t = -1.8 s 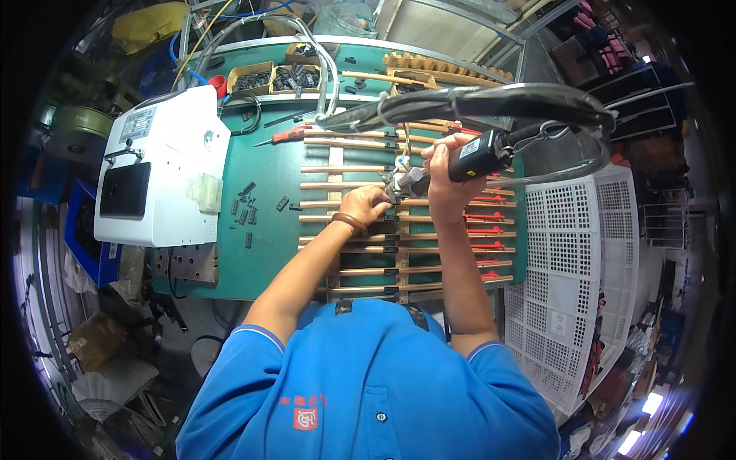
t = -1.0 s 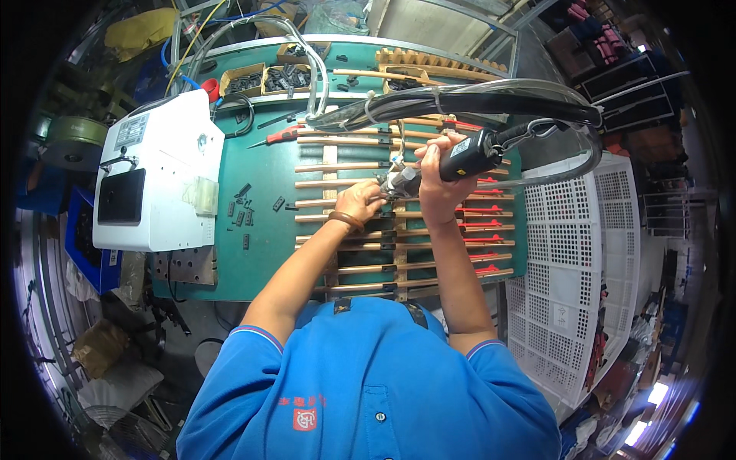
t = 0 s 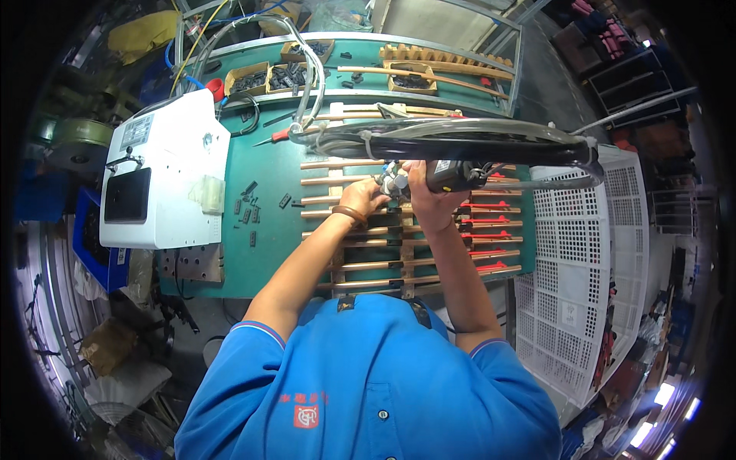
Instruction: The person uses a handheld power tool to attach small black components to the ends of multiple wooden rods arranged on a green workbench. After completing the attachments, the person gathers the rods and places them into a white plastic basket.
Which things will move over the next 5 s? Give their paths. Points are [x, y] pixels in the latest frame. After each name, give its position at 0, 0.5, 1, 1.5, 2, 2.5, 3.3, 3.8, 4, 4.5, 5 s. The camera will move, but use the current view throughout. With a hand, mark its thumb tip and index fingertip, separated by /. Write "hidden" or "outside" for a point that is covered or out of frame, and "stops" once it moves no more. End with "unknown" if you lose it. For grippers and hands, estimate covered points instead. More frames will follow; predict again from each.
black power screwdriver: [444, 176] [455, 142] [453, 142] [452, 148] [443, 147] [440, 142] [492, 149] [485, 155] [484, 159] stops
left hand: [386, 200]/[379, 192] [390, 196]/[385, 190] [390, 196]/[384, 191] [389, 199]/[382, 192] [377, 200]/[372, 194] [377, 200]/[372, 194] [381, 212]/[385, 201] [390, 215]/[388, 206] [394, 216]/[392, 207] [371, 212]/[369, 206] [266, 218]/[259, 217]
right hand: [410, 162]/[420, 157] [431, 143]/[440, 120] [445, 148]/[446, 112] [417, 138]/[430, 131] [407, 144]/[426, 127] [406, 138]/[419, 130] [468, 129]/[491, 107] [454, 136]/[475, 121] [463, 137]/[481, 122] [470, 134]/[486, 121] [468, 140]/[485, 126]

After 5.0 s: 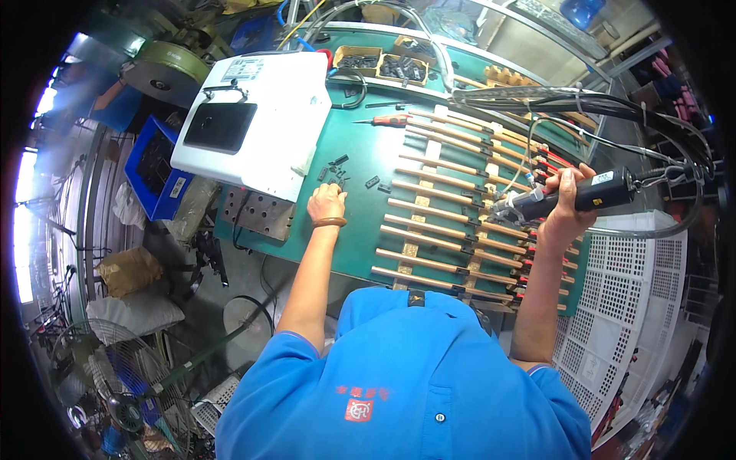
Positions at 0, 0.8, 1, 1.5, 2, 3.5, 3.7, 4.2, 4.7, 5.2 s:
black power screwdriver: [573, 197] [578, 209] [578, 207] [572, 213] [570, 211] [561, 206] [557, 210] [558, 208] [552, 208] [544, 203]
left hand: [344, 194]/[338, 192] [343, 187]/[337, 185] [338, 188]/[334, 185] [451, 231]/[454, 229] [457, 229]/[464, 234] [461, 224]/[463, 214] [464, 227]/[462, 217] [464, 228]/[462, 219] [464, 226]/[462, 218] [454, 221]/[453, 219]
right hand: [565, 172]/[579, 164] [569, 185]/[584, 176] [566, 183]/[581, 177] [556, 192]/[572, 182] [551, 188]/[572, 179] [547, 185]/[563, 176] [537, 190]/[558, 180] [537, 188]/[559, 179] [527, 189]/[552, 181] [511, 190]/[538, 178]

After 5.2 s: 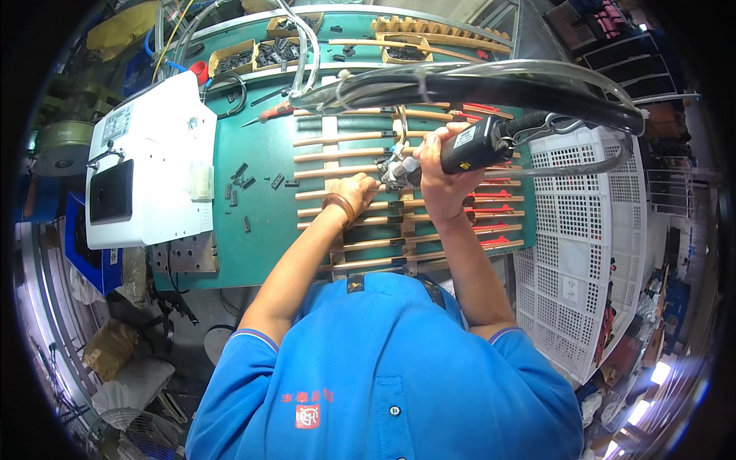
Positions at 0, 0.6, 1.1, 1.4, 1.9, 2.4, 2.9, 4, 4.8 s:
black power screwdriver: [460, 152] [476, 145] [500, 161] [479, 168] [479, 165] [477, 179] [475, 180] [484, 188] [489, 191]
left hand: [376, 190]/[375, 188] [377, 191]/[375, 184] [389, 208]/[391, 198] [388, 210]/[385, 202] [388, 209]/[385, 198] [232, 212]/[227, 211] [233, 210]/[230, 207] [392, 227]/[390, 217] [383, 222]/[380, 214]
right hand: [417, 148]/[446, 126] [458, 123]/[476, 105] [474, 143]/[495, 121] [447, 155]/[474, 134] [448, 152]/[475, 132] [469, 158]/[483, 139] [457, 162]/[477, 142] [452, 180]/[474, 155] [450, 182]/[475, 160]

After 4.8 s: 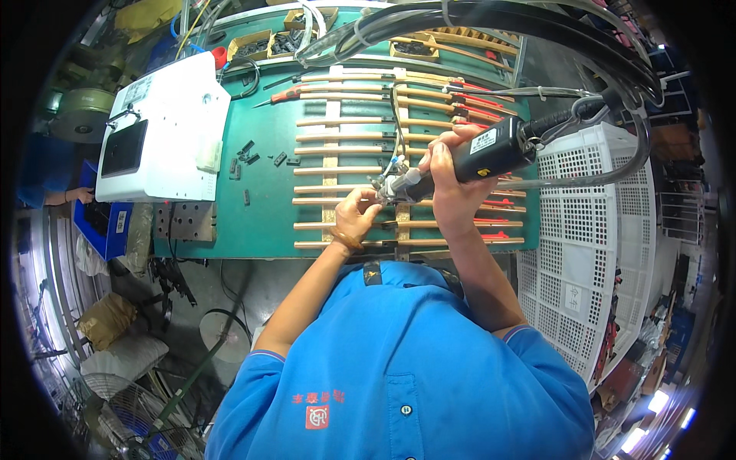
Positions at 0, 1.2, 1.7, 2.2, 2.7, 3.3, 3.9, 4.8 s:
black power screwdriver: [471, 159] [470, 151] [467, 133] [458, 140] [451, 139] [431, 143] [516, 141] [505, 141]
left hand: [378, 206]/[376, 198] [383, 203]/[381, 188] [386, 187]/[384, 173] [386, 190]/[379, 178] [363, 195]/[360, 184] [364, 194]/[361, 188] [244, 200]/[235, 199] [231, 186]/[228, 185]
right hand: [432, 148]/[457, 127] [432, 137]/[459, 114] [434, 121]/[453, 103] [425, 129]/[444, 113] [411, 130]/[428, 116] [395, 139]/[410, 123] [507, 106]/[525, 88] [477, 121]/[498, 100]

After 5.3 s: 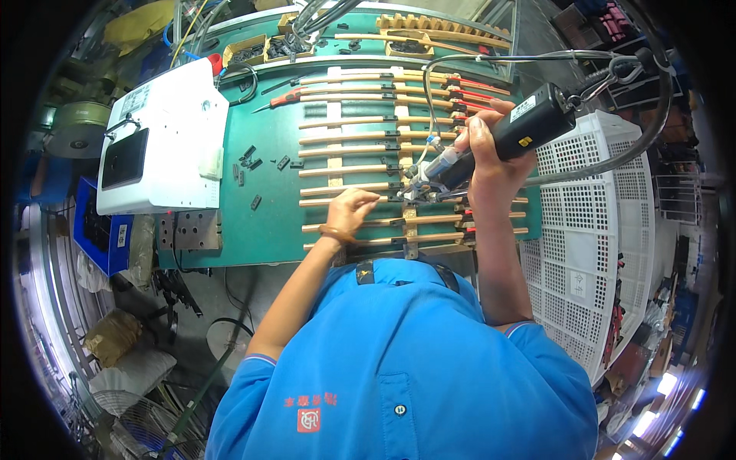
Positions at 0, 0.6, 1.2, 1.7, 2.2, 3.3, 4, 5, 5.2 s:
black power screwdriver: [501, 140] [515, 146] [483, 142] [472, 134] [498, 134] [510, 134] [501, 130] [500, 122] [492, 131]
left hand: [376, 204]/[376, 196] [389, 202]/[387, 201] [388, 201]/[387, 182] [389, 200]/[386, 183] [393, 200]/[391, 188] [283, 191]/[281, 184] [390, 216]/[393, 207] [392, 205]/[390, 194] [391, 204]/[389, 195]
right hand: [474, 124]/[492, 102] [479, 135]/[500, 113] [444, 134]/[468, 112] [435, 127]/[453, 106] [469, 119]/[487, 96] [481, 118]/[498, 96] [475, 108]/[489, 91] [485, 93]/[502, 80] [472, 106]/[489, 90]

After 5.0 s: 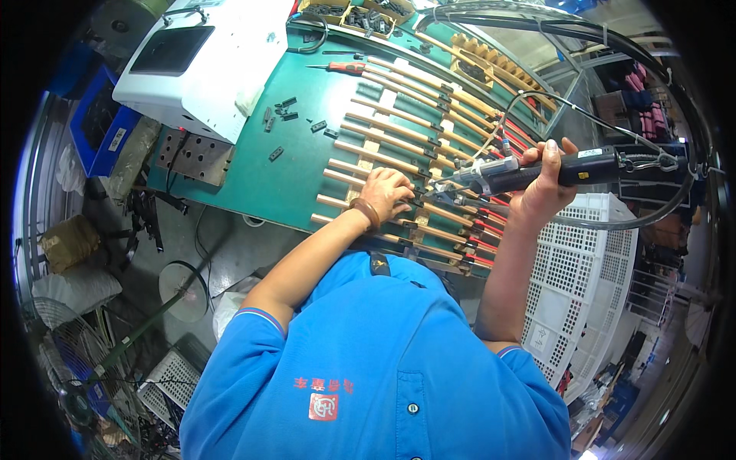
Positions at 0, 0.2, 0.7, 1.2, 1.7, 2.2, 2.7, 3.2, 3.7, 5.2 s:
black power screwdriver: [550, 172] [541, 177] [543, 174] [546, 171] [564, 172] [563, 171] [563, 173] [563, 170] [559, 177] [510, 187]
left hand: [407, 207]/[410, 196] [406, 206]/[409, 197] [406, 205]/[408, 196] [404, 204]/[408, 189] [404, 205]/[409, 188] [428, 195]/[433, 166] [410, 175]/[411, 172] [425, 189]/[424, 190] [377, 184]/[380, 184] [410, 205]/[407, 199]
right hand: [550, 145]/[564, 140] [536, 150]/[551, 143] [539, 147]/[550, 143] [546, 142]/[558, 138] [566, 141]/[576, 136] [564, 142]/[572, 135] [561, 145]/[570, 137] [558, 141]/[569, 133] [556, 149]/[568, 140] [499, 167]/[521, 154]

